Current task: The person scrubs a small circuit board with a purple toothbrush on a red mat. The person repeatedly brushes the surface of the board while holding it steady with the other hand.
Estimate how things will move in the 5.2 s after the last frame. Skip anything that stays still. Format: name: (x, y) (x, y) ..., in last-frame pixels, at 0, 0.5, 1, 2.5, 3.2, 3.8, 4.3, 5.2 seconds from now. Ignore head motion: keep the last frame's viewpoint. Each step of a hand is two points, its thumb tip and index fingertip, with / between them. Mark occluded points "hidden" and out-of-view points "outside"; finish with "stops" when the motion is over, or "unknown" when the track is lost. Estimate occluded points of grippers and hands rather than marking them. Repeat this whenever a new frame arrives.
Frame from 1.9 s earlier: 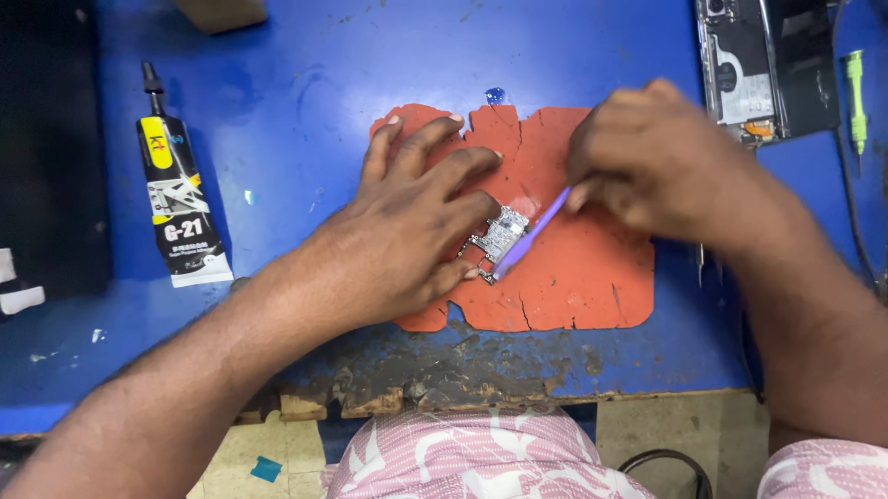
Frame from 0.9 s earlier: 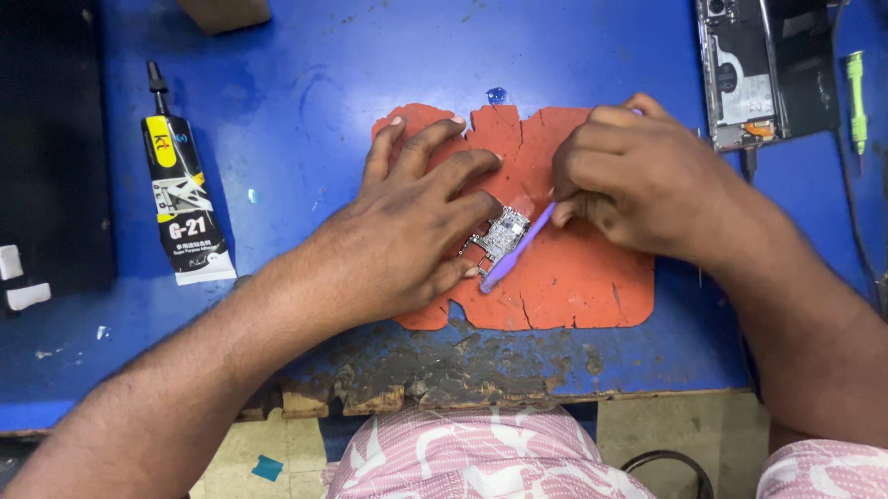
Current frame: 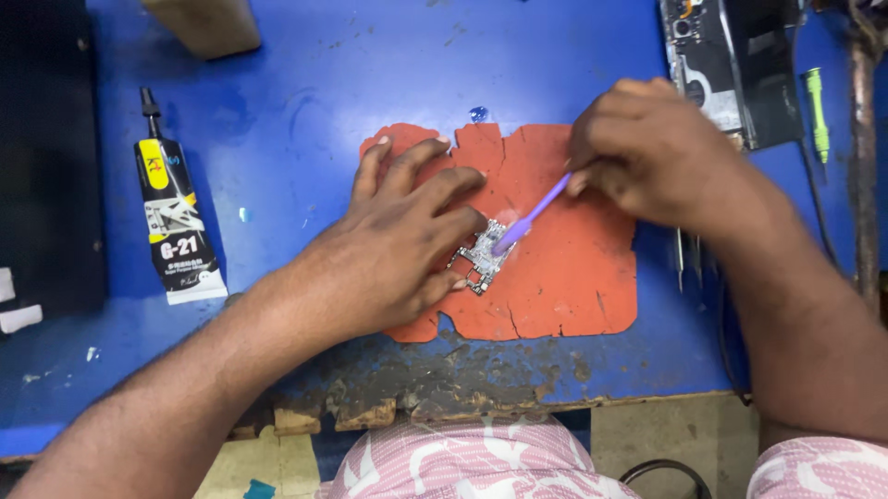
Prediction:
purple toothbrush: (549, 198) (522, 233) (543, 186) (521, 227) (519, 250) (549, 211) (520, 245) (530, 199)
right hand: (567, 190)/(571, 175) (570, 209)/(570, 198) (572, 184)/(580, 176) (587, 199)/(576, 200) (579, 217)/(568, 216) (597, 189)/(572, 189) (585, 209)/(568, 216) (573, 188)/(565, 188)

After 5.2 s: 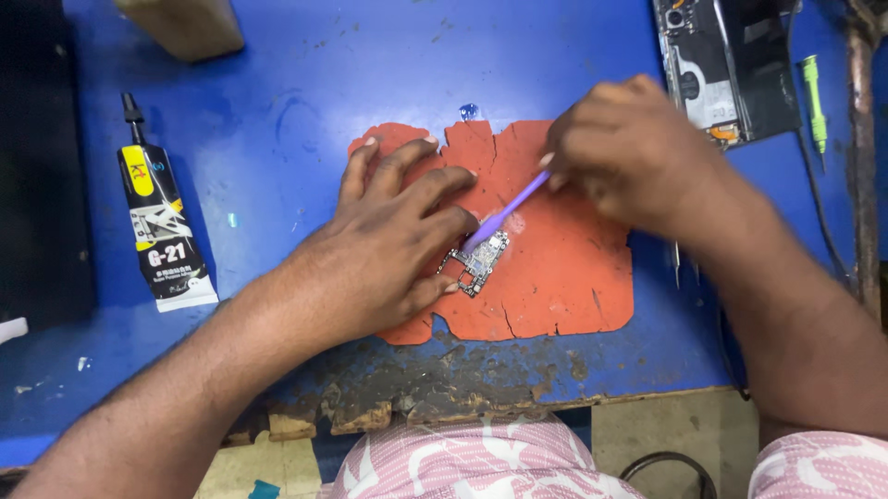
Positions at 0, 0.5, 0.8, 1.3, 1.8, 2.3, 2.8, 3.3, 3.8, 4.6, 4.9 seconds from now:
purple toothbrush: (524, 194) (513, 210) (507, 214) (538, 178) (511, 220) (547, 188) (515, 227) (535, 204) (537, 195) (508, 235) (526, 214)
right hand: (568, 182)/(559, 182) (579, 195)/(563, 192) (571, 182)/(559, 185) (579, 170)/(578, 168) (566, 187)/(559, 189) (582, 175)/(569, 171) (580, 198)/(567, 197) (595, 196)/(574, 194) (580, 177)/(563, 174) (573, 206)/(555, 203) (589, 205)/(560, 197)

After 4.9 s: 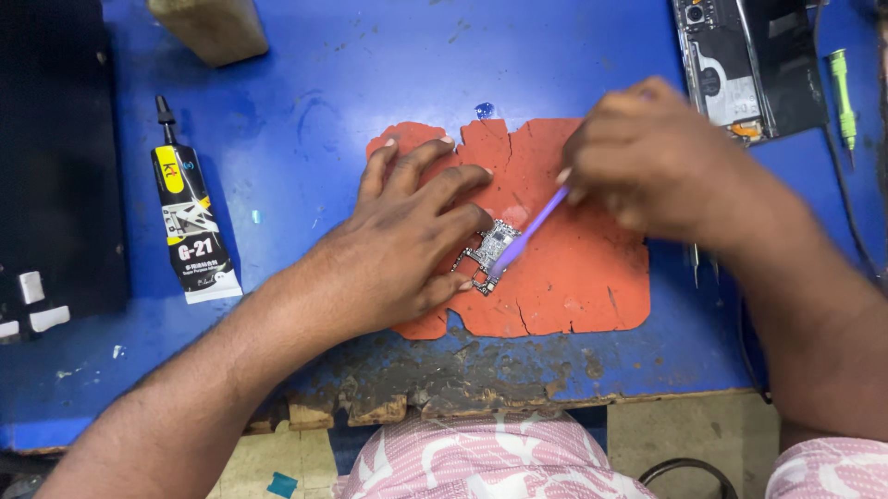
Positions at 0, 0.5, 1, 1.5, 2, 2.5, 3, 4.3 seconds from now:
purple toothbrush: (545, 213) (523, 249) (570, 152) (597, 116) (588, 158) (545, 202) (566, 180) (583, 158)
small circuit board: (490, 251) (494, 250) (506, 253) (502, 232) (506, 251) (492, 235) stops
left hand: (461, 287)/(480, 224) (462, 290)/(479, 227) (474, 258)/(488, 241) (464, 221)/(491, 216) (466, 247)/(480, 203) (476, 282)/(466, 209) (476, 282)/(463, 210) (456, 235)/(477, 195)
right hand: (610, 205)/(580, 196) (590, 217)/(577, 216) (610, 130)/(635, 111) (642, 102)/(671, 82) (628, 148)/(643, 119) (599, 171)/(595, 164) (589, 186)/(590, 166) (615, 157)/(620, 116)

